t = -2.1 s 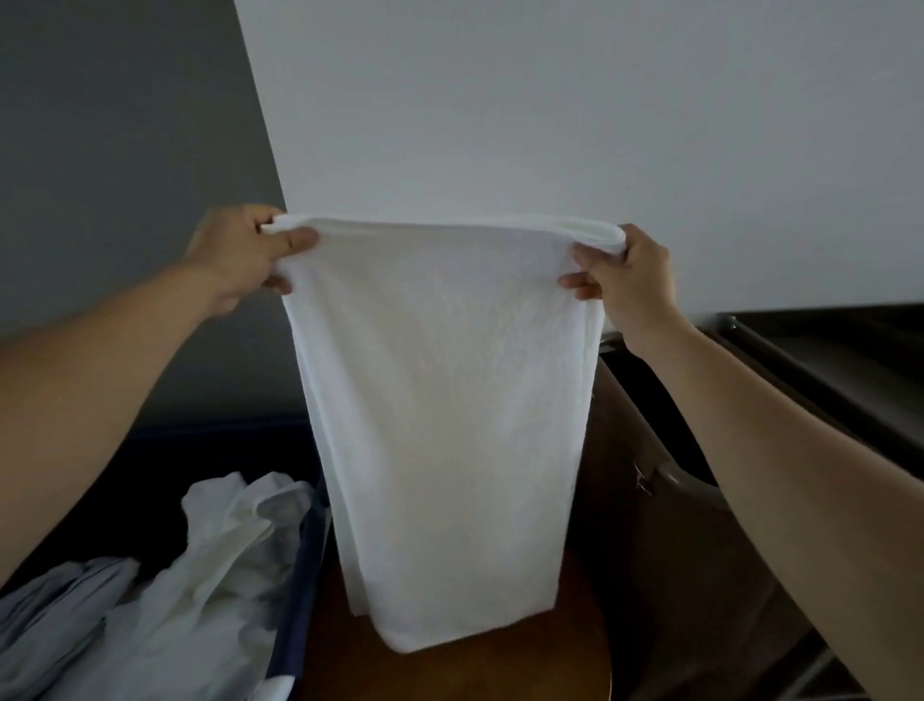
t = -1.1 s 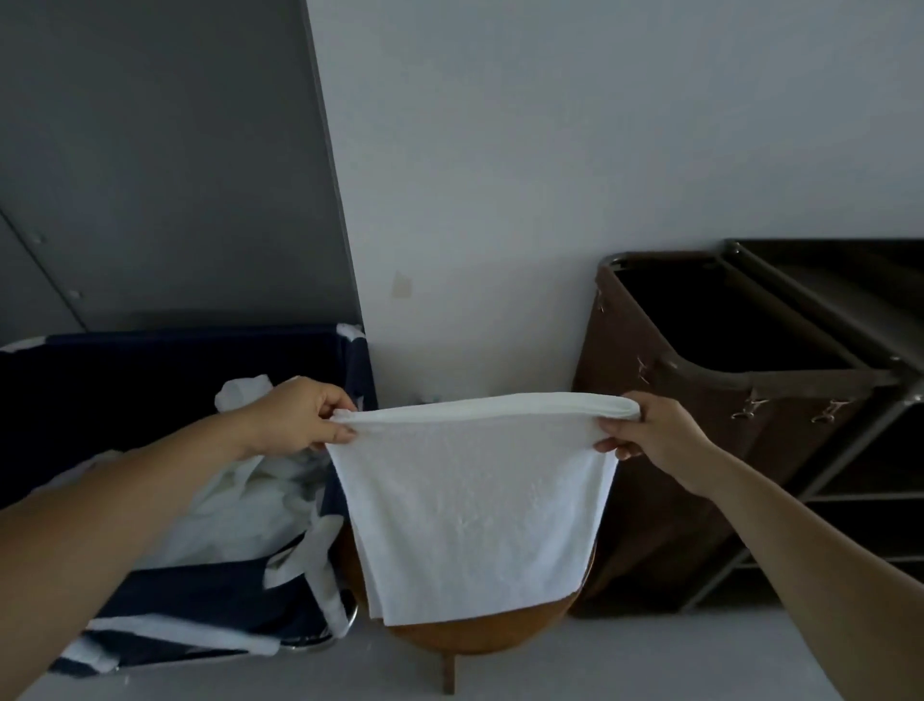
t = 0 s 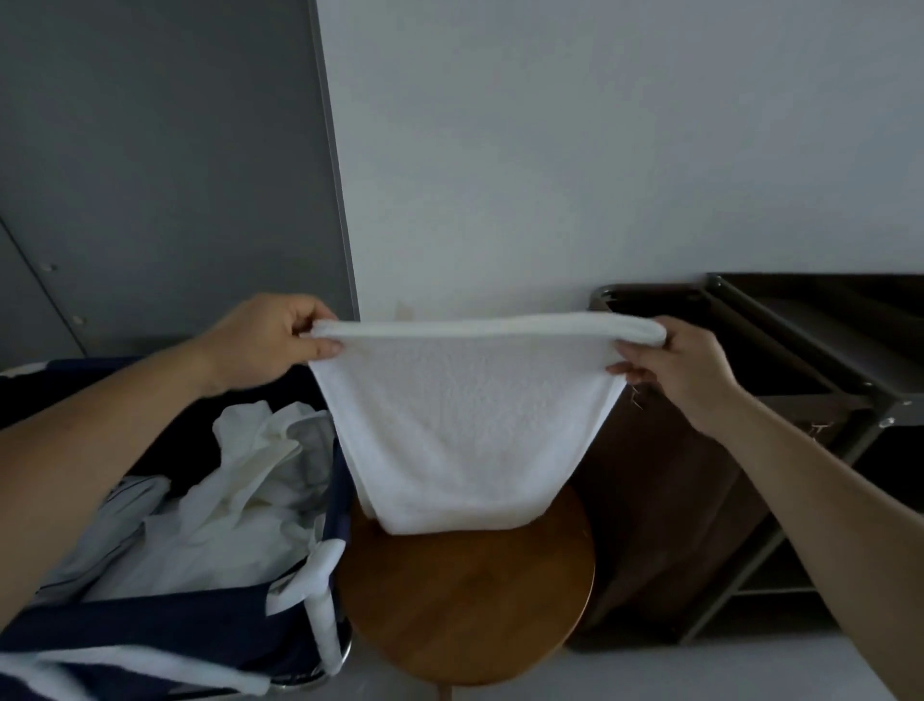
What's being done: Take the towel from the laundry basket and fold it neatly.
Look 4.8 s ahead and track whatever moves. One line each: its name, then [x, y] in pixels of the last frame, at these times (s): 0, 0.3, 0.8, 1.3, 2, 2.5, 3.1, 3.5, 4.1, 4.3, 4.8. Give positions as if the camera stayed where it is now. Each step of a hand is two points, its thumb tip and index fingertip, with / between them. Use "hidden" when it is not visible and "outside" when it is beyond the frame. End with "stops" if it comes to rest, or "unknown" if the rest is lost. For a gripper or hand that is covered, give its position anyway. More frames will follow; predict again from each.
folded white towel: [469, 419] [469, 517] [484, 411] [479, 348] [474, 523] [476, 483] [471, 499] [477, 506] [465, 503] [466, 498] [463, 481]
stack of folded white cloths: hidden hidden hidden hidden [471, 498] [471, 498] [471, 498] [471, 498] [452, 483] [449, 483] [433, 466]
left hand: [340, 352]/[340, 343] [356, 427]/[355, 419] [365, 291]/[358, 286] [338, 251]/[336, 242] [377, 518]/[375, 514] [402, 486]/[402, 485] [417, 506]/[415, 505] [439, 498]/[428, 495] [390, 491]/[372, 491] [399, 484]/[368, 497] [388, 453]/[379, 464]
right hand: [616, 347]/[618, 335] [595, 428]/[595, 422] [596, 311]/[602, 307] [626, 270]/[636, 262] [563, 517]/[564, 517] [543, 496]/[541, 495] [532, 517]/[534, 510] [528, 515]/[526, 507] [516, 499]/[518, 492] [511, 492]/[512, 485] [514, 474]/[514, 473]

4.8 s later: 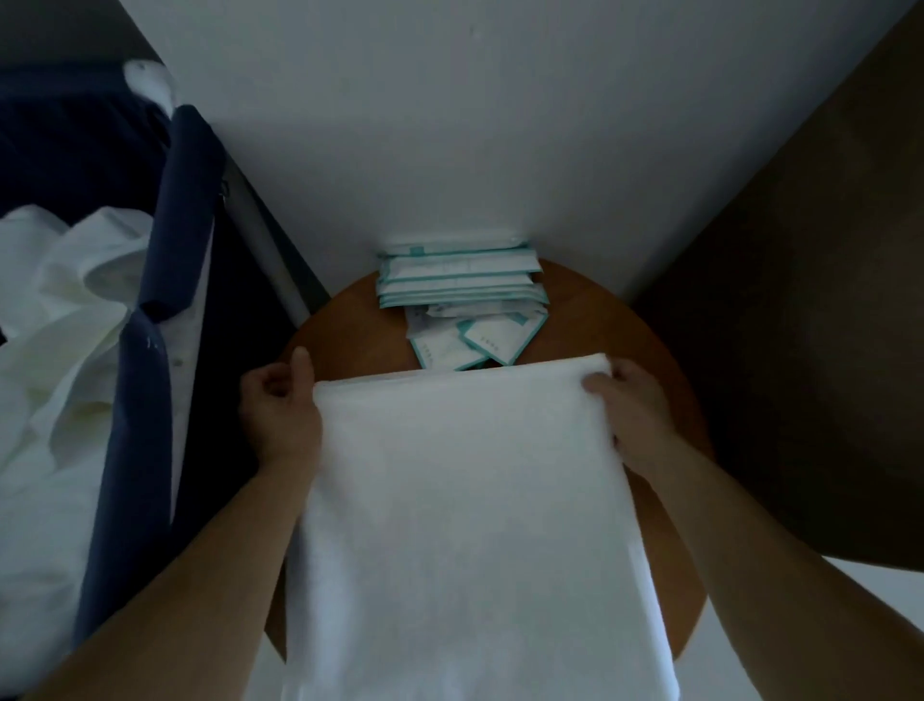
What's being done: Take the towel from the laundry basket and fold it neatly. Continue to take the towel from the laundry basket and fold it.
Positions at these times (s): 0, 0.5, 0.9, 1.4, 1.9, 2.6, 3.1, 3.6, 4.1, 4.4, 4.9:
folded white towel: [469, 535] [471, 568] [546, 602] [567, 605] [538, 571] hidden hidden hidden hidden hidden hidden
stack of folded white cloths: [404, 379] [415, 385] [465, 404] [467, 407] [438, 401] [294, 489] stops
crumpled white towel: [72, 325] [72, 325] [72, 325] [72, 325] [72, 325] [72, 325] [72, 325] [72, 325] [72, 325] [72, 325] [97, 346]
left hand: [298, 350]/[289, 366] [354, 492]/[315, 508] [404, 512]/[353, 495] [391, 446]/[381, 436] [366, 432]/[341, 426] [470, 488]/[444, 428] [453, 490]/[435, 419] [72, 390]/[1, 283] outside outside outside
right hand: [580, 377]/[582, 375] [557, 499]/[577, 481] [629, 509]/[655, 488] [642, 463]/[641, 437] [609, 419]/[614, 411] [548, 487]/[559, 432] [546, 480]/[563, 421] [265, 392]/[271, 277] outside [31, 362]/[2, 231] [105, 411]/[137, 377]

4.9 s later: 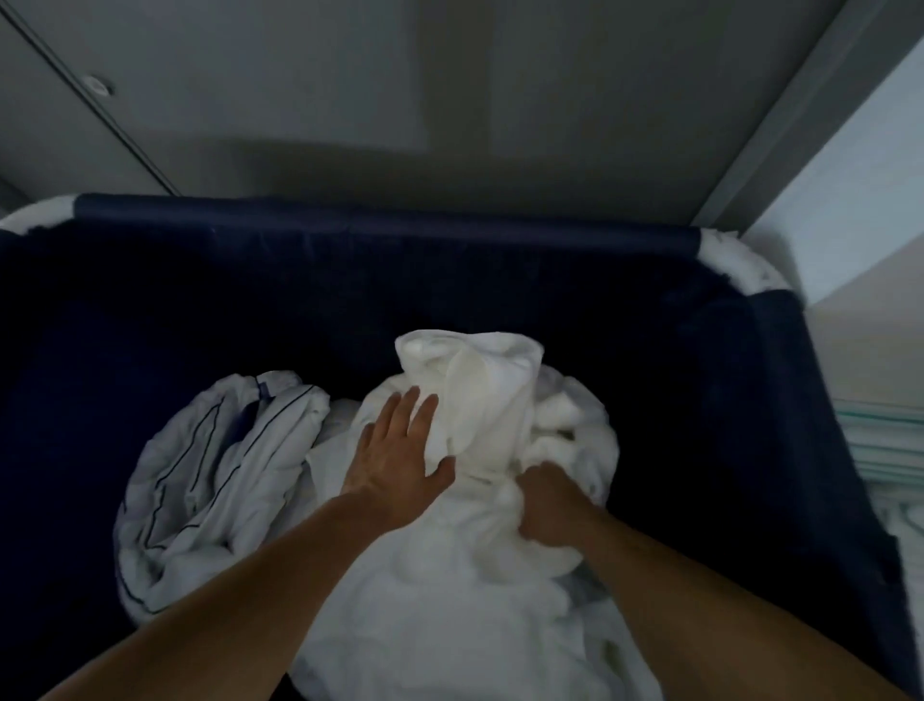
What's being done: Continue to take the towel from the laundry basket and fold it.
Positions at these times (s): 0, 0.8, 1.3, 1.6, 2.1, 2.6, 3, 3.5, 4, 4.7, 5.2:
left hand: [452, 455]/[427, 390] outside unknown

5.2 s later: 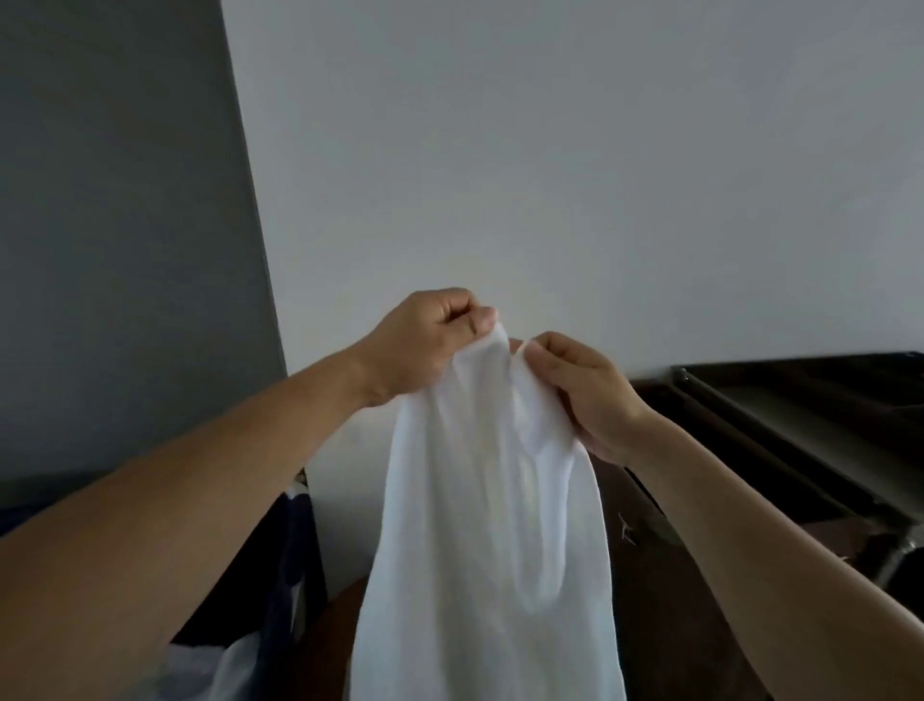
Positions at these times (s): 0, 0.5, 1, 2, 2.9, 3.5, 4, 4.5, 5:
crumpled white towel: [491, 528] [540, 471] [503, 547] [498, 553] [503, 561] [561, 532] [492, 569] [530, 537] [499, 574]
left hand: [493, 311]/[467, 344] [484, 439]/[508, 460] [500, 373]/[454, 400] [524, 372]/[478, 401] [525, 384]/[483, 407] [515, 500]/[493, 512] [541, 377]/[521, 389] [460, 472]/[466, 487] [525, 467]/[510, 466]
right hand: [519, 351]/[519, 374] [567, 219]/[575, 253] [514, 389]/[496, 384] [516, 397]/[525, 416] [528, 407]/[538, 429] [582, 295]/[594, 329] [519, 423]/[520, 440] [590, 320]/[597, 349] [542, 417]/[559, 445]

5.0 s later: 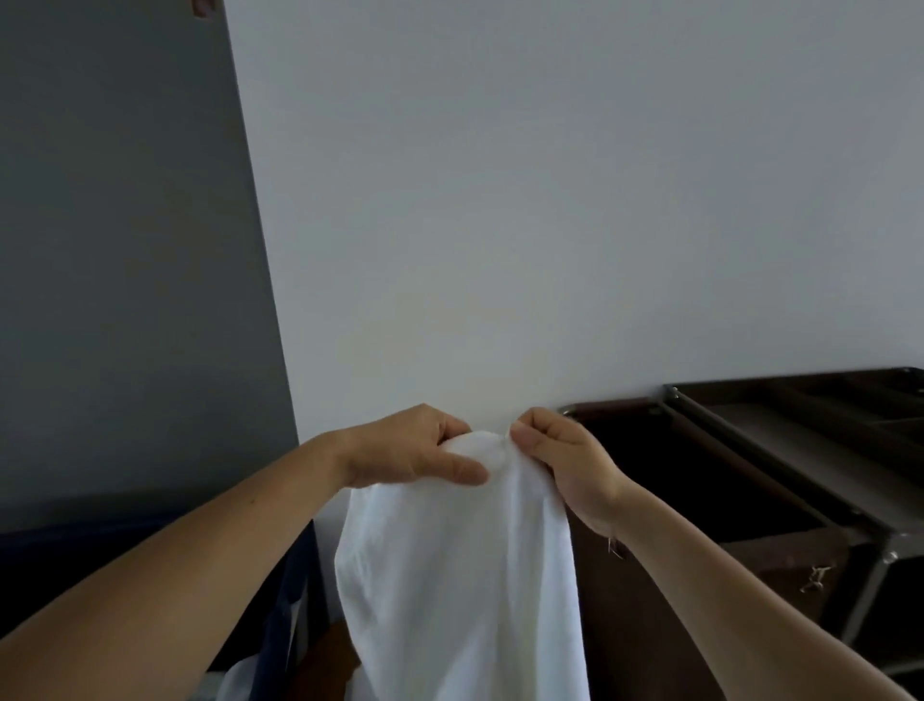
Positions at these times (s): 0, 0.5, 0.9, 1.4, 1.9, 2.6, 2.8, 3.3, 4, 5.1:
crumpled white towel: [465, 571] [503, 558] [503, 575] [480, 592] [486, 497] [514, 558] [503, 556] [506, 558] [500, 558] [506, 638]
left hand: [489, 472]/[478, 473] [451, 402]/[451, 437] [495, 426]/[507, 467] [481, 459]/[475, 497] [452, 335]/[457, 360] [479, 404]/[503, 420] [474, 413]/[495, 419] [542, 534]/[523, 440] [472, 404]/[465, 386] [457, 496]/[493, 502]
right hand: [508, 428]/[519, 452] [540, 387]/[539, 405] [497, 415]/[507, 447] [484, 457]/[466, 473] [487, 405]/[507, 384] [495, 393]/[509, 392] [485, 387]/[497, 382] [507, 373]/[522, 370] [473, 445]/[492, 441] [475, 494]/[482, 481]

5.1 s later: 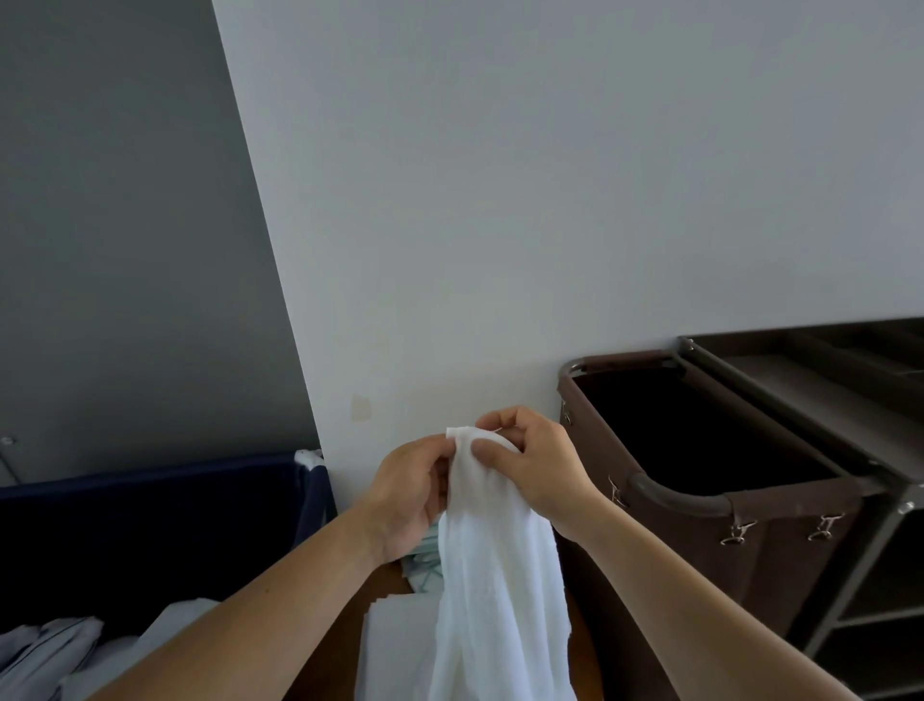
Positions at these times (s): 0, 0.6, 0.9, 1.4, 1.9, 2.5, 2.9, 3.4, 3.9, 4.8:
crumpled white towel: [501, 578] [487, 569] [460, 496] [481, 443] [476, 476] [472, 527] [459, 540] [471, 528] [490, 572] [469, 572]
left hand: [454, 444]/[490, 450] [452, 403]/[464, 422] [452, 283]/[454, 306] [430, 212]/[416, 242] [404, 203]/[393, 239] [394, 282]/[391, 294] [406, 288]/[403, 286] [414, 285]/[411, 274] [446, 400]/[481, 407] [463, 405]/[456, 407]
right hand: [473, 442]/[480, 429] [469, 448]/[491, 434] [485, 388]/[495, 400] [505, 307]/[517, 335] [533, 426]/[546, 461] [575, 516]/[590, 523] [540, 573]/[558, 565] [570, 544]/[566, 545] [510, 464]/[535, 456] [514, 472]/[515, 476]

